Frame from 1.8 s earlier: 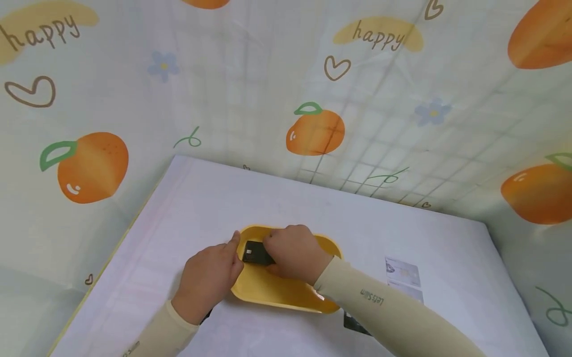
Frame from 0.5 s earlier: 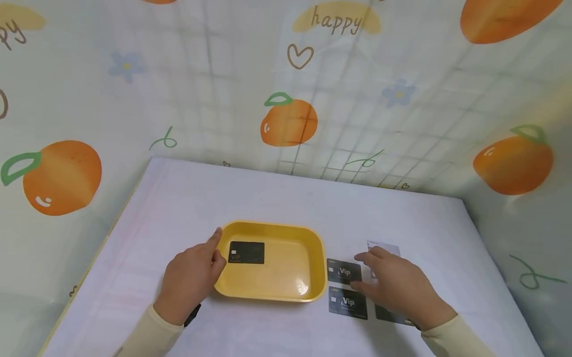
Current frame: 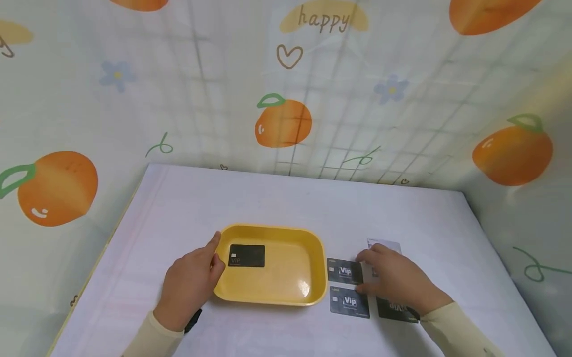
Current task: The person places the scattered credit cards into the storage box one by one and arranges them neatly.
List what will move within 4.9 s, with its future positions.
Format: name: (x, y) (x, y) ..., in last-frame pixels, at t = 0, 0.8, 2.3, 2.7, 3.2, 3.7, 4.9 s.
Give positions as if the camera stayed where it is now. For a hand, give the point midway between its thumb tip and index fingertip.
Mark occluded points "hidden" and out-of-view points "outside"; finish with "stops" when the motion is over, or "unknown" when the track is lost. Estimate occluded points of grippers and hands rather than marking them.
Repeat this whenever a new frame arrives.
black VIP card: (345, 272) (345, 272) (346, 273) (349, 264) (338, 242) (295, 246) (284, 257)
right hand: (370, 274) (370, 275) (367, 274) (370, 266) (360, 246) (321, 248) (315, 258)

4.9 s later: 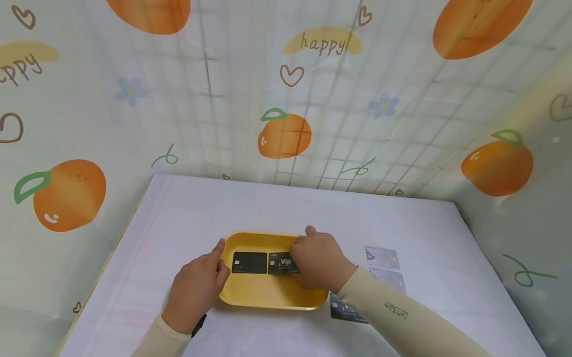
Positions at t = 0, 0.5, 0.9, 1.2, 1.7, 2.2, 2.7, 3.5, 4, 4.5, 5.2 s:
black VIP card: (345, 309) (345, 309) (345, 309) (345, 309) (351, 307) (350, 307) (352, 308) (349, 314) (353, 301) (336, 265) (257, 277)
right hand: (315, 264) (316, 265) (342, 260) (367, 281) (376, 309) (378, 309) (381, 307) (372, 312) (377, 301) (360, 268) (286, 273)

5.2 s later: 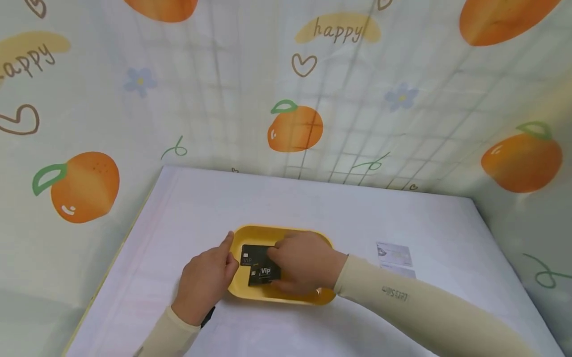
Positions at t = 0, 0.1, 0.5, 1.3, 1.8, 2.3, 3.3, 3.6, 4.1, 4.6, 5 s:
black VIP card: (266, 273) (262, 272) (256, 273) stops
black VIP card: (413, 314) (413, 314) (413, 314) (413, 314) (413, 314) (413, 314) (416, 310) (414, 314) (415, 314) (407, 305) (387, 274)
right hand: (296, 270) (292, 270) (285, 270) (307, 263) (389, 275) (426, 309) (428, 314) (425, 312) (426, 316) (422, 308) (403, 280)

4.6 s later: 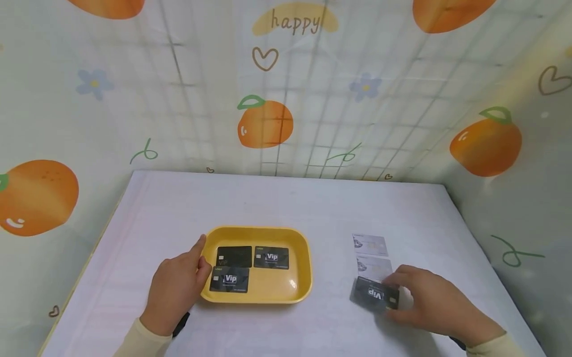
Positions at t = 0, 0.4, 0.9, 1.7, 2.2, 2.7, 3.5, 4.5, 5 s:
black VIP card: (375, 296) (354, 266) (296, 261) (270, 276) stops
right hand: (396, 296) (374, 271) (322, 263) (293, 271) (294, 273) (338, 247) (395, 264) stops

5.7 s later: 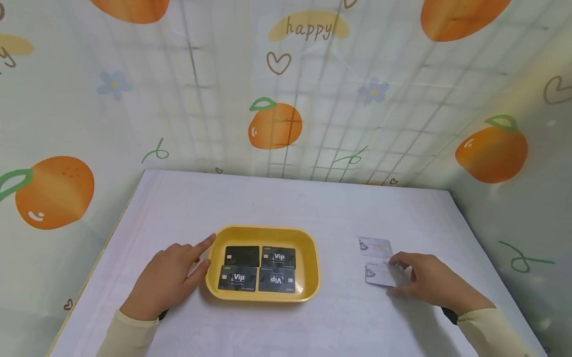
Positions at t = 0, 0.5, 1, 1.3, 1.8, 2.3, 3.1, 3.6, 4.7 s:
white patterned card: (385, 275) (353, 247) (275, 250) (252, 253) (239, 249) stops
left hand: (233, 246) (233, 245) (232, 242) (231, 238) (231, 235) (232, 236) (233, 240) (234, 240) (246, 246)
right hand: (401, 275) (373, 251) (299, 250) (277, 253) (264, 251) (286, 241) (391, 243) (393, 245) (396, 245)

